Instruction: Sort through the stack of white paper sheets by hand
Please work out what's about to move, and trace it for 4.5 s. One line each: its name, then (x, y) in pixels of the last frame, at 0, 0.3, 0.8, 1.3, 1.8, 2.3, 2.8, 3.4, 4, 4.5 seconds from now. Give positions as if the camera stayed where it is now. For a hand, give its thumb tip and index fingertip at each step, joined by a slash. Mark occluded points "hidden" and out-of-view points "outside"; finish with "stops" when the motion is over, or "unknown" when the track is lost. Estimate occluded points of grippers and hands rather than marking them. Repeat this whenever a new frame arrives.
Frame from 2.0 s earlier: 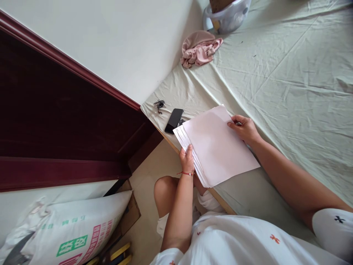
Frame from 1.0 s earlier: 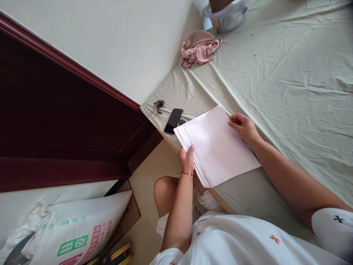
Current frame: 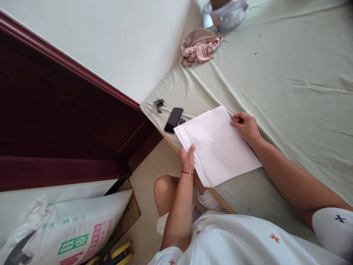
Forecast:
stack of white paper sheets: (217, 146) (217, 147) (214, 145) (182, 135) (200, 129) (193, 133) (194, 137) (193, 135) (195, 129) (185, 132)
left hand: (194, 144)/(191, 141) (194, 144)/(191, 141) (191, 144)/(188, 141) (170, 147)/(169, 146) (189, 146)/(183, 142) (179, 150)/(175, 147) (176, 149)/(171, 141) (183, 150)/(176, 143) (180, 146)/(177, 143) (167, 147)/(167, 146)
right hand: (231, 123)/(232, 119) (231, 124)/(230, 123) (231, 124)/(229, 122) (222, 124)/(223, 133) (224, 131)/(219, 125) (227, 132)/(223, 126) (225, 140)/(221, 135) (224, 141)/(220, 134) (221, 140)/(221, 136) (221, 140)/(220, 137)

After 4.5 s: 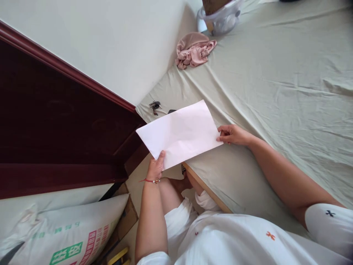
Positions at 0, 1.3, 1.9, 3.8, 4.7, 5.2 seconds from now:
stack of white paper sheets: (181, 134) (219, 162) (217, 158) (215, 149) (212, 147) (213, 147)
left hand: (164, 150)/(164, 148) (184, 147)/(180, 145) (181, 139)/(177, 137) unknown
right hand: (216, 141)/(216, 138) (218, 137)/(219, 139) (220, 134)/(219, 136) (223, 124)/(223, 125) (221, 129)/(221, 127) (224, 128)/(223, 125)

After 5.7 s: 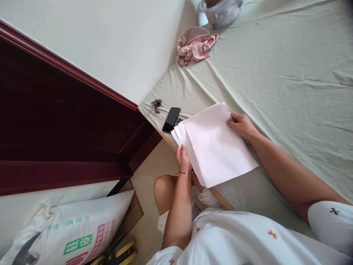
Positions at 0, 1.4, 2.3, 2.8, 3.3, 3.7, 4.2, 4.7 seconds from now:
left hand: (183, 144)/(186, 142) (185, 144)/(186, 141) (190, 144)/(187, 140) (190, 144)/(187, 140) (191, 144)/(187, 141) (191, 144)/(187, 140) (193, 144)/(188, 140) (195, 144)/(188, 140)

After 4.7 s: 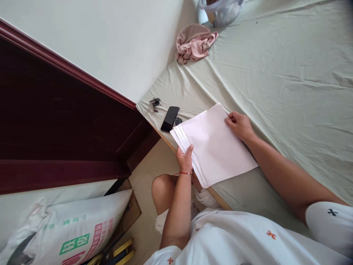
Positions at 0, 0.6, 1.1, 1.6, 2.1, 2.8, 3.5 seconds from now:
right hand: (225, 120)/(226, 121) (226, 120)/(228, 118) (226, 120)/(228, 118) (227, 118)/(229, 116) (225, 121)/(224, 119) (222, 132)/(219, 130) (222, 132)/(220, 130)

